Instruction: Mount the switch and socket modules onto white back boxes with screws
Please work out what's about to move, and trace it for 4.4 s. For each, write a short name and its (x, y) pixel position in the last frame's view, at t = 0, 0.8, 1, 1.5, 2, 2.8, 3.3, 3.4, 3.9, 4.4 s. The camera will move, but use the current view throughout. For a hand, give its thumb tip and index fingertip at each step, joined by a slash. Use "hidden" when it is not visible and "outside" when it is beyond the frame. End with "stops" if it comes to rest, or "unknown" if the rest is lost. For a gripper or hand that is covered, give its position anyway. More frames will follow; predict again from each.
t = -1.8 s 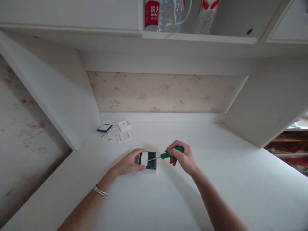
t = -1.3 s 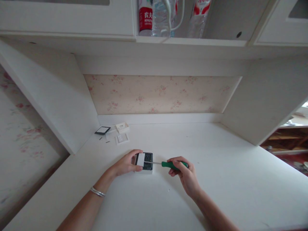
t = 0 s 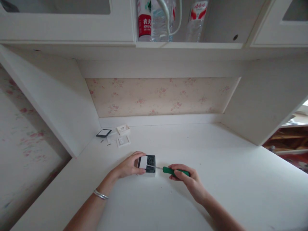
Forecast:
green-handled screwdriver: (167, 170) (160, 184) (159, 186) (159, 181) (161, 177) (164, 174) (175, 161) (174, 163) (173, 164) (175, 156)
white switch rocker cover: (143, 162) (143, 161) (143, 162) (142, 160) (141, 161) (143, 162) (135, 149) (132, 145) (132, 139) (132, 133)
left hand: (145, 173)/(147, 156) (144, 172)/(147, 155) (144, 172)/(147, 155) (143, 171)/(147, 155) (143, 172)/(147, 155) (143, 174)/(147, 156) (138, 154)/(136, 144) (136, 150)/(132, 140) (137, 136)/(134, 130) (142, 175)/(143, 152)
right hand: (176, 170)/(171, 169) (166, 205)/(154, 198) (163, 205)/(154, 202) (163, 193)/(156, 194) (170, 192)/(166, 201) (172, 188)/(163, 193) (180, 167)/(178, 167) (179, 168)/(178, 169) (180, 168)/(177, 167) (180, 152)/(179, 150)

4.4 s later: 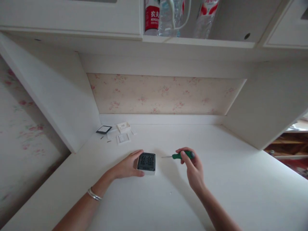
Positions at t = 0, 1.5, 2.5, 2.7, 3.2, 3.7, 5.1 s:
green-handled screwdriver: (176, 157) (145, 141) (147, 140) (147, 141) (149, 142) (146, 145) (149, 141)
dark square switch module: (146, 162) (152, 160) stops
white back box: (148, 173) (153, 168) stops
left hand: (142, 174)/(143, 151) (151, 172)/(148, 151) stops
right hand: (182, 153)/(181, 151) (140, 129)/(143, 132) (145, 133)/(149, 129) (145, 134)/(148, 129) (144, 133)/(152, 134) (143, 136)/(144, 135) (145, 133)/(150, 129)

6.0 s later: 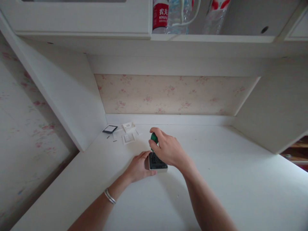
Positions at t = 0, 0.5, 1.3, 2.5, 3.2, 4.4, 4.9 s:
right hand: (151, 140)/(152, 134) (153, 136)/(157, 132) (155, 137)/(159, 136) (157, 134)/(160, 133) (157, 136)/(161, 133) (155, 138)/(154, 131) (154, 138)/(153, 131)

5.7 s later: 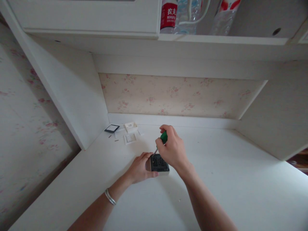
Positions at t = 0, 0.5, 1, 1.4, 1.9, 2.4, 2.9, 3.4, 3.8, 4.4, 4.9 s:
green-handled screwdriver: (160, 144) (173, 145) (169, 144) (168, 145) (168, 145) (165, 146) (165, 145) (168, 144) stops
right hand: (162, 139)/(161, 129) (175, 133)/(174, 130) (170, 135)/(169, 132) (166, 134)/(167, 132) (166, 134)/(166, 131) (164, 138)/(160, 131) (163, 141)/(159, 135) (167, 135)/(168, 128) (167, 136)/(167, 130) (166, 137)/(164, 130) (166, 138)/(167, 130)

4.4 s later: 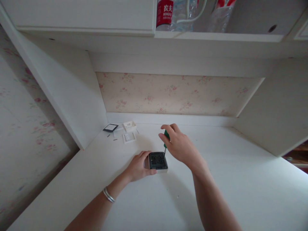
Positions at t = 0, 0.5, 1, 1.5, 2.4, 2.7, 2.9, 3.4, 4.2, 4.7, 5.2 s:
right hand: (163, 135)/(162, 129) (164, 136)/(164, 128) (166, 130)/(165, 126) (170, 131)/(164, 125) (164, 131)/(164, 129) (168, 130)/(163, 126) (166, 130)/(162, 127) (170, 130)/(163, 125) (166, 129)/(161, 125) (168, 130)/(162, 125) (170, 130)/(164, 125)

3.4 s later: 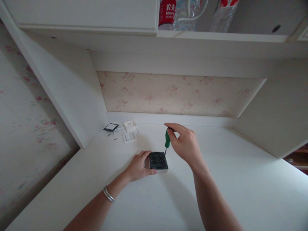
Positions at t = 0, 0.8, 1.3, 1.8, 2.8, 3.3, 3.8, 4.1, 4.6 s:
right hand: (171, 130)/(164, 125) (168, 129)/(162, 125) (169, 130)/(163, 125) (171, 130)/(165, 125) (163, 137)/(163, 136) (165, 140)/(163, 136) (164, 142)/(162, 140) (163, 142)/(160, 137) (163, 138)/(159, 135)

